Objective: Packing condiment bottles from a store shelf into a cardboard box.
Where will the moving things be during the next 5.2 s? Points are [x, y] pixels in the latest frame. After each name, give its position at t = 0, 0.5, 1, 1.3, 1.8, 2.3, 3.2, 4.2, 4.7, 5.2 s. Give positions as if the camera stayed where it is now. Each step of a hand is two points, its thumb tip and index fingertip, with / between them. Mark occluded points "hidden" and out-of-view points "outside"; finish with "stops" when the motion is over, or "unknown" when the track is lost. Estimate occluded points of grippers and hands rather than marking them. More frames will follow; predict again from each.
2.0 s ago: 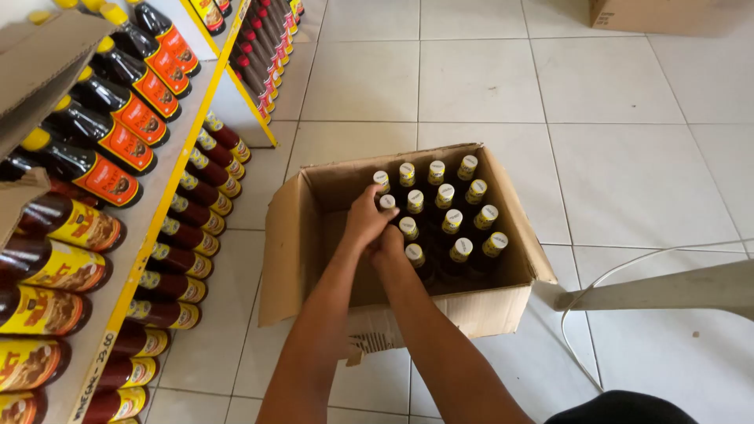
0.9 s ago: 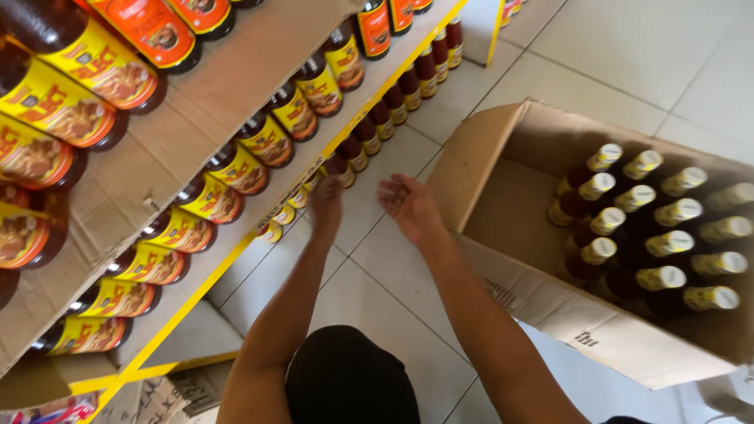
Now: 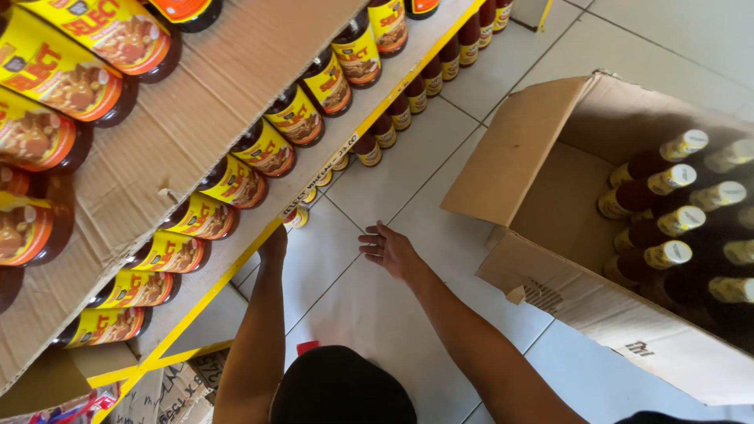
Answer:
red sauce bottle with yellow label: [293, 218] [347, 212] [427, 200] [578, 133] [606, 179] [633, 199] [636, 213] [620, 225] stops
left hand: [275, 212]/[272, 204] [319, 187]/[312, 190] [459, 191]/[438, 164] [642, 97]/[633, 71] [672, 147]/[653, 129] [673, 186]/[661, 171] [677, 192]/[661, 177] [351, 197]/[352, 201] [274, 193]/[270, 192] [288, 203]/[283, 195]
right hand: [380, 222]/[366, 231] [394, 222]/[382, 226] [445, 201]/[421, 197] [602, 168]/[575, 151] [621, 187]/[611, 181] [664, 203]/[647, 193] [655, 214]/[654, 202] [417, 231]/[418, 220] [422, 235]/[412, 247] [405, 244]/[399, 257]

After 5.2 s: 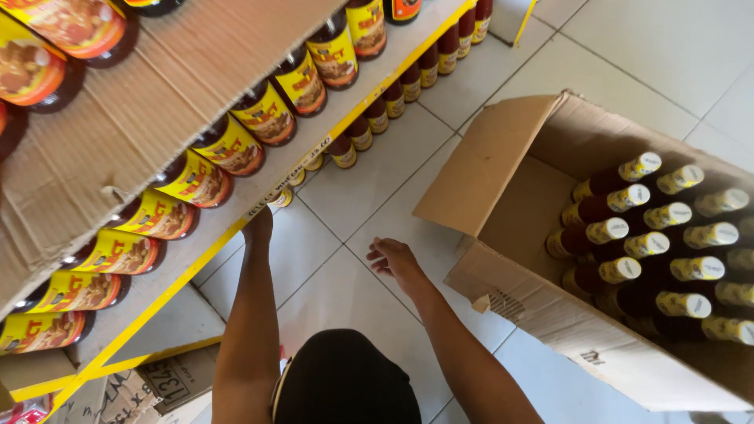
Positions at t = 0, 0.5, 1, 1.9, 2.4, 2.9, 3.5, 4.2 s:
red sauce bottle with yellow label: [278, 198] [321, 214] [364, 224] [602, 225] [569, 237] [582, 251] [576, 256] hidden
left hand: [261, 193]/[256, 184] [300, 190]/[287, 184] [372, 203]/[356, 183] [648, 208]/[646, 184] [602, 242]/[604, 222] [617, 258]/[626, 236] [613, 267]/[627, 235] [514, 196]/[511, 194]
right hand: [377, 238]/[371, 251] [367, 235]/[354, 243] [396, 227]/[374, 238] [617, 234]/[607, 233] [634, 275]/[639, 264] [653, 282]/[657, 269] [670, 272]/[669, 257] [543, 191]/[529, 197]

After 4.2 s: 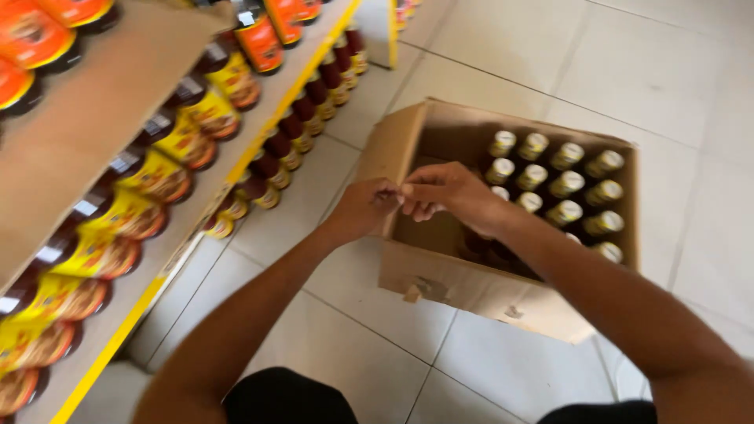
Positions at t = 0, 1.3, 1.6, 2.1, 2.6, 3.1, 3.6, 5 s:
red sauce bottle with yellow label: [217, 224] [223, 230] [253, 243] [270, 241] [372, 160] [458, 139] [461, 153] [466, 156]
left hand: [400, 200]/[400, 198] [207, 230]/[204, 229] [232, 223]/[219, 222] [250, 208]/[239, 198] [357, 132]/[339, 108] [470, 115]/[464, 93] [475, 137]/[469, 120] [408, 164]/[410, 152]
right hand: [407, 189]/[402, 197] [301, 249]/[295, 260] [307, 250]/[303, 254] [304, 246]/[294, 255] [411, 160]/[389, 165] [455, 160]/[444, 155] [465, 166]/[452, 162] [467, 171]/[448, 168]

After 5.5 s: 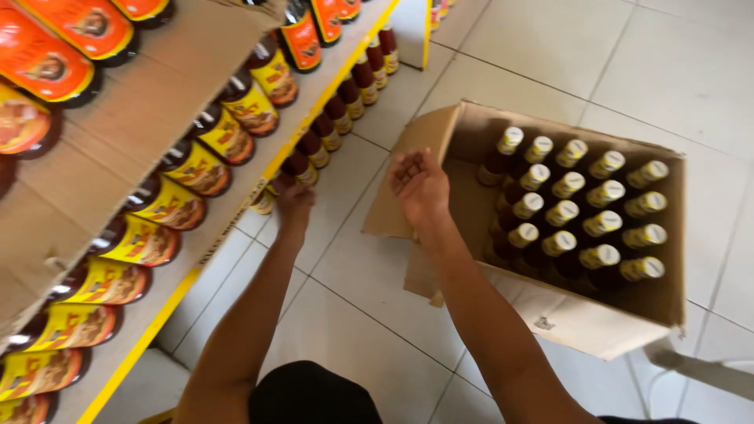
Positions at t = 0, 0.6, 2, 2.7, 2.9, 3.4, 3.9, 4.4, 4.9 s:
red sauce bottle with yellow label: hidden hidden [367, 162] [476, 173] [478, 176] [490, 175] [493, 174] [495, 186] [495, 186]
left hand: [313, 190]/[314, 190] [243, 202]/[239, 200] [378, 150]/[361, 113] [499, 162]/[501, 146] [504, 172]/[506, 154] [514, 174]/[516, 155] [513, 178]/[510, 152] [484, 159]/[481, 148] [280, 190]/[276, 194]
right hand: [429, 152]/[413, 155] [313, 218]/[302, 229] [396, 174]/[384, 173] [478, 189]/[470, 179] [482, 190]/[473, 179] [485, 191]/[476, 177] [485, 189]/[475, 179] [480, 174]/[470, 168] [340, 219]/[332, 217]

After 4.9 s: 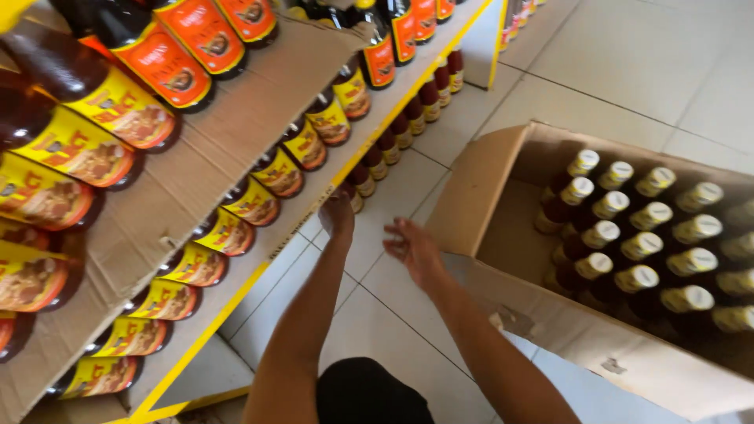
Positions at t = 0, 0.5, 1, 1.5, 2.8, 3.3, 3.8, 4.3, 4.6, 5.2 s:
red sauce bottle with yellow label: [352, 204] [345, 206] [363, 232] [379, 222] [545, 214] [560, 226] [566, 226] [570, 232] stops
left hand: [343, 192]/[339, 196] [339, 187]/[333, 182] [346, 196]/[338, 193] [386, 182]/[383, 170] [569, 206]/[574, 192] [577, 230]/[581, 217] [579, 228]/[588, 210] [524, 166]/[519, 160] [419, 204]/[414, 204] [369, 182]/[363, 174]
right hand: [404, 222]/[395, 221] [399, 252]/[387, 254] [399, 252]/[391, 254] [394, 248]/[378, 254] [556, 237]/[540, 224] [559, 234]/[542, 219] [562, 230]/[553, 214] [563, 205]/[546, 203] [492, 193]/[468, 189] [418, 225]/[402, 233]

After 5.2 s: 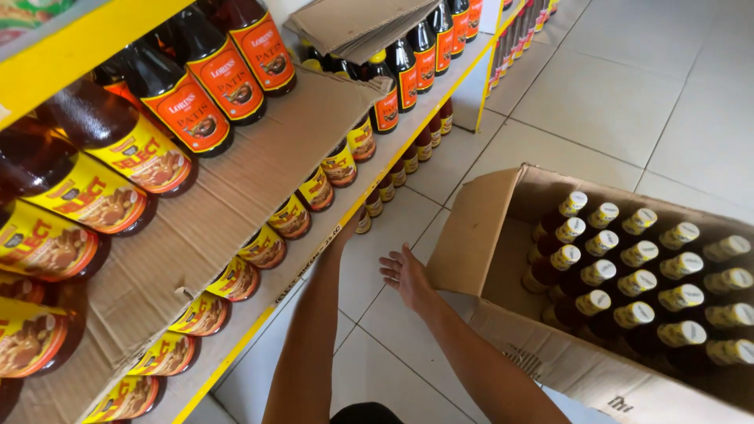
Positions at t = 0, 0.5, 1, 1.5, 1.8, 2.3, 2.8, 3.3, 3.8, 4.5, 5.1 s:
red sauce bottle with yellow label: [360, 223] [356, 217] [370, 258] [372, 271] [391, 262] [591, 256] [569, 272] [570, 280] [578, 283] [589, 276] [589, 276]
open cardboard box: [607, 300] [607, 300] [607, 300] [607, 300] [607, 300] [607, 300] [607, 300] [607, 300] [607, 300] [597, 275] [613, 264]
left hand: [356, 203]/[350, 196] [362, 215]/[352, 210] [359, 245]/[349, 228] [373, 233]/[366, 218] [389, 212]/[386, 194] [626, 229]/[631, 202] [569, 274]/[573, 255] [560, 284]/[575, 262] [567, 283]/[569, 254] [499, 239]/[484, 227] [512, 227]/[503, 219]
right hand: [405, 245]/[389, 254] [410, 251]/[396, 261] [412, 263]/[406, 269] [401, 285]/[386, 294] [419, 274]/[401, 287] [571, 253]/[550, 248] [587, 265]/[569, 255] [586, 262]/[570, 254] [631, 238]/[626, 224] [735, 264]/[739, 278] [753, 256]/outside

